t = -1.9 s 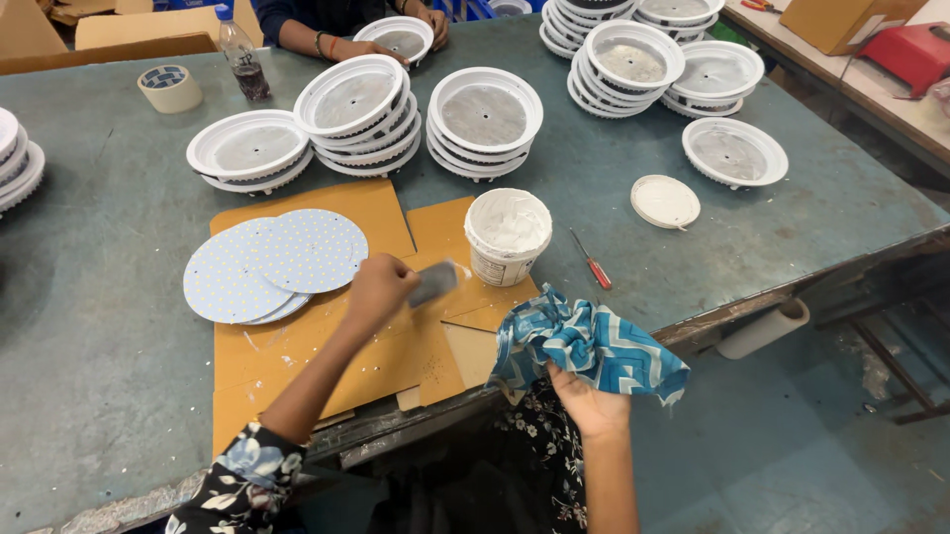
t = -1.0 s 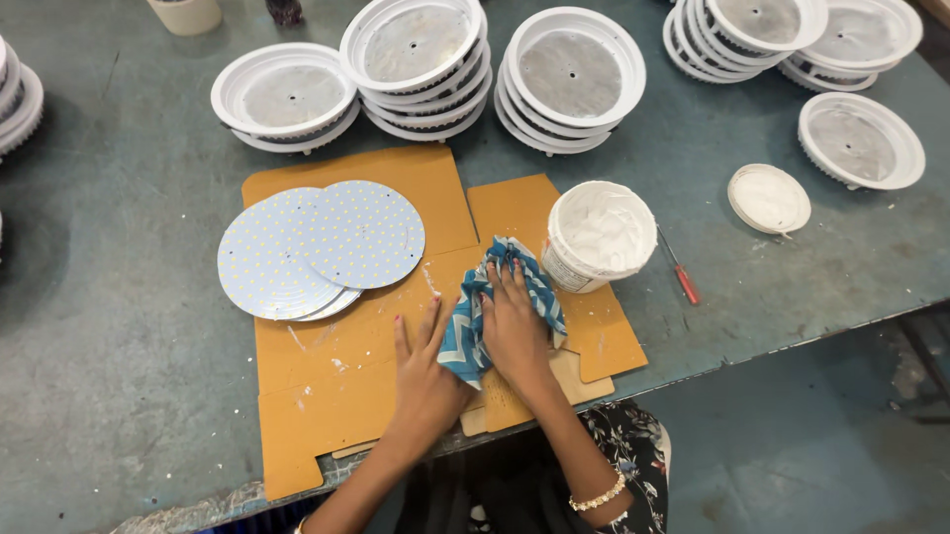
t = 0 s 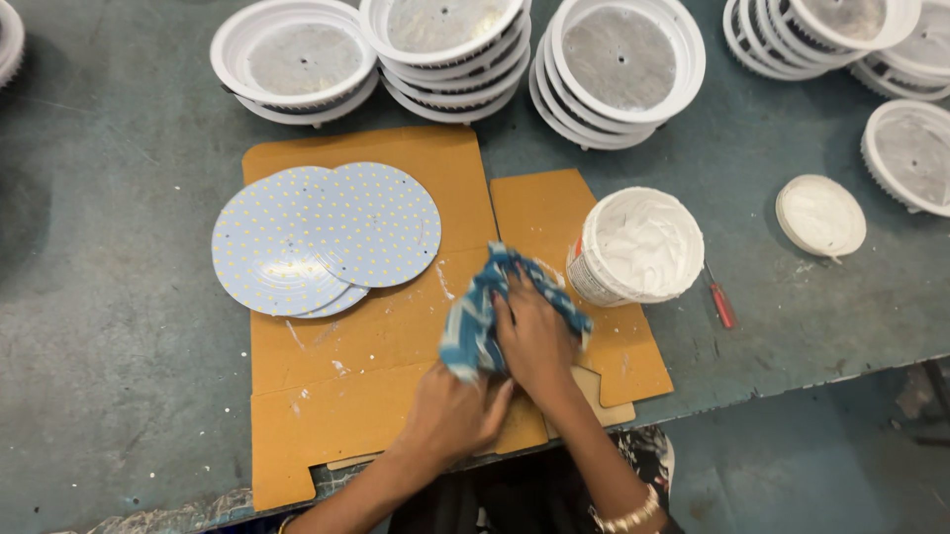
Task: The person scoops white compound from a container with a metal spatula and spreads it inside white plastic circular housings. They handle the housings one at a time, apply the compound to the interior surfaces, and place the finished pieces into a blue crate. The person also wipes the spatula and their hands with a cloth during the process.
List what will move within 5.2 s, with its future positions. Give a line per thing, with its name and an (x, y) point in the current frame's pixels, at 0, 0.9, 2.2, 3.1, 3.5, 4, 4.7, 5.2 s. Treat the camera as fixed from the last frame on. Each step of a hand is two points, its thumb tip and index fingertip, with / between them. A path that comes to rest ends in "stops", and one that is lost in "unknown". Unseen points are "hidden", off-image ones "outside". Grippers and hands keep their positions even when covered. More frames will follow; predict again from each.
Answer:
blue and white patterned cloth: (502, 311) (510, 406) outside outside stops
flat metal spatula: hidden (488, 303) (500, 309) (500, 309) (500, 309) (513, 350) (530, 409) (649, 326)
white circular plastic housing: (294, 52) (294, 52) (294, 52) (276, 17) (175, 25) (374, 268) (404, 250) (437, 280)
left hand: (500, 395)/(486, 368) (490, 370)/(489, 341) (361, 257)/(426, 256) (459, 272)/(465, 281) (412, 233)/(459, 248) (235, 212)/(313, 171) (321, 219)/(365, 197) (365, 229)/(408, 215)
right hand: (502, 305)/(509, 289) (544, 401)/(541, 376) outside (319, 81)/(302, 73) (247, 113)/(243, 85) (496, 320)/(490, 289) (523, 466)/(529, 411) (678, 345)/(667, 335)

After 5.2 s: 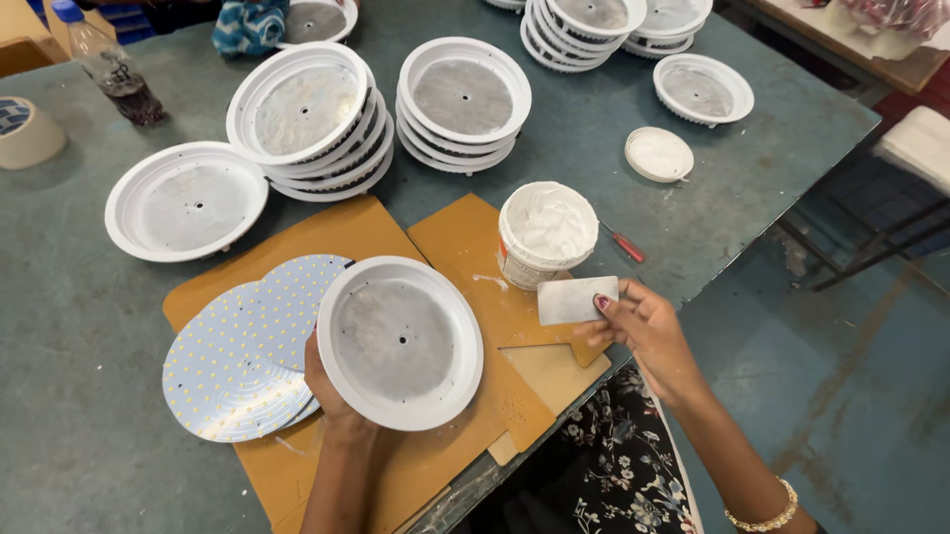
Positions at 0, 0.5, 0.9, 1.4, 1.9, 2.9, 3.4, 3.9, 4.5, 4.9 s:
flat metal spatula: (577, 300) (606, 206) (547, 206) (534, 209) (567, 193) (592, 172) (584, 181) (499, 236) (445, 310) (448, 315)
white circular plastic housing: (399, 343) (410, 345) (412, 342) (414, 343) (421, 341) (432, 340) (431, 339) (432, 338) (433, 345) (434, 348)
left hand: (320, 327)/(352, 299) (322, 315)/(373, 291) (325, 315)/(360, 295) (326, 317)/(365, 294) (333, 324)/(367, 300) (347, 328)/(380, 304) (346, 327)/(380, 301) (346, 329)/(382, 302) (355, 334)/(377, 292) (355, 335)/(375, 290)
right hand: (603, 302)/(592, 300) (621, 216)/(616, 197) (555, 209)/(536, 198) (548, 219)/(524, 214) (572, 195)/(554, 185) (597, 181)/(579, 169) (588, 189)/(570, 177) (509, 241)/(491, 227) (480, 320)/(445, 307) (484, 327)/(450, 318)

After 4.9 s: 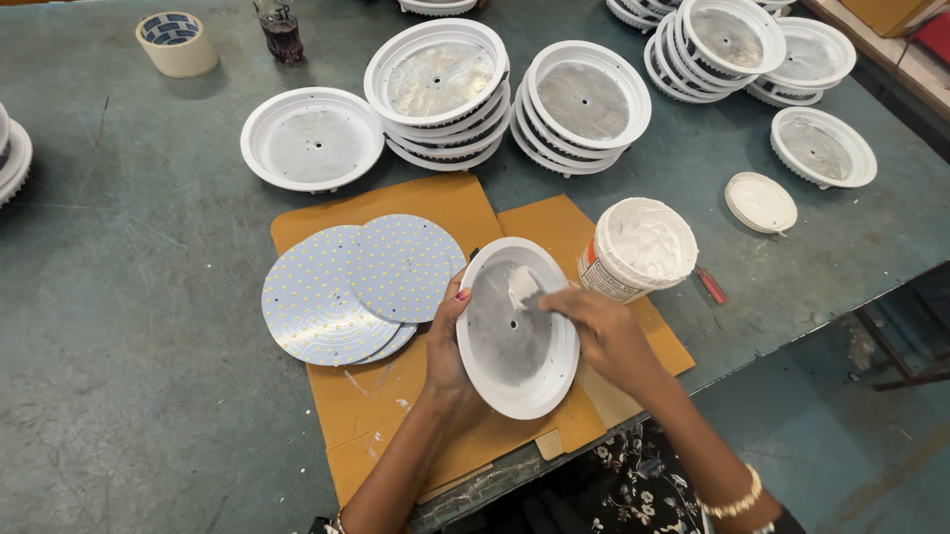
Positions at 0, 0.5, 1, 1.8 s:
flat metal spatula: (537, 300) (560, 314) (566, 383) (563, 374)
white circular plastic housing: (517, 328) (520, 329) (540, 349) (550, 360)
left hand: (460, 294)/(479, 259) (469, 303)/(481, 266) (516, 349)/(501, 283) (522, 356)/(498, 296)
right hand: (573, 319)/(545, 302) (577, 326)/(550, 304) (565, 386)/(550, 361) (576, 388)/(557, 366)

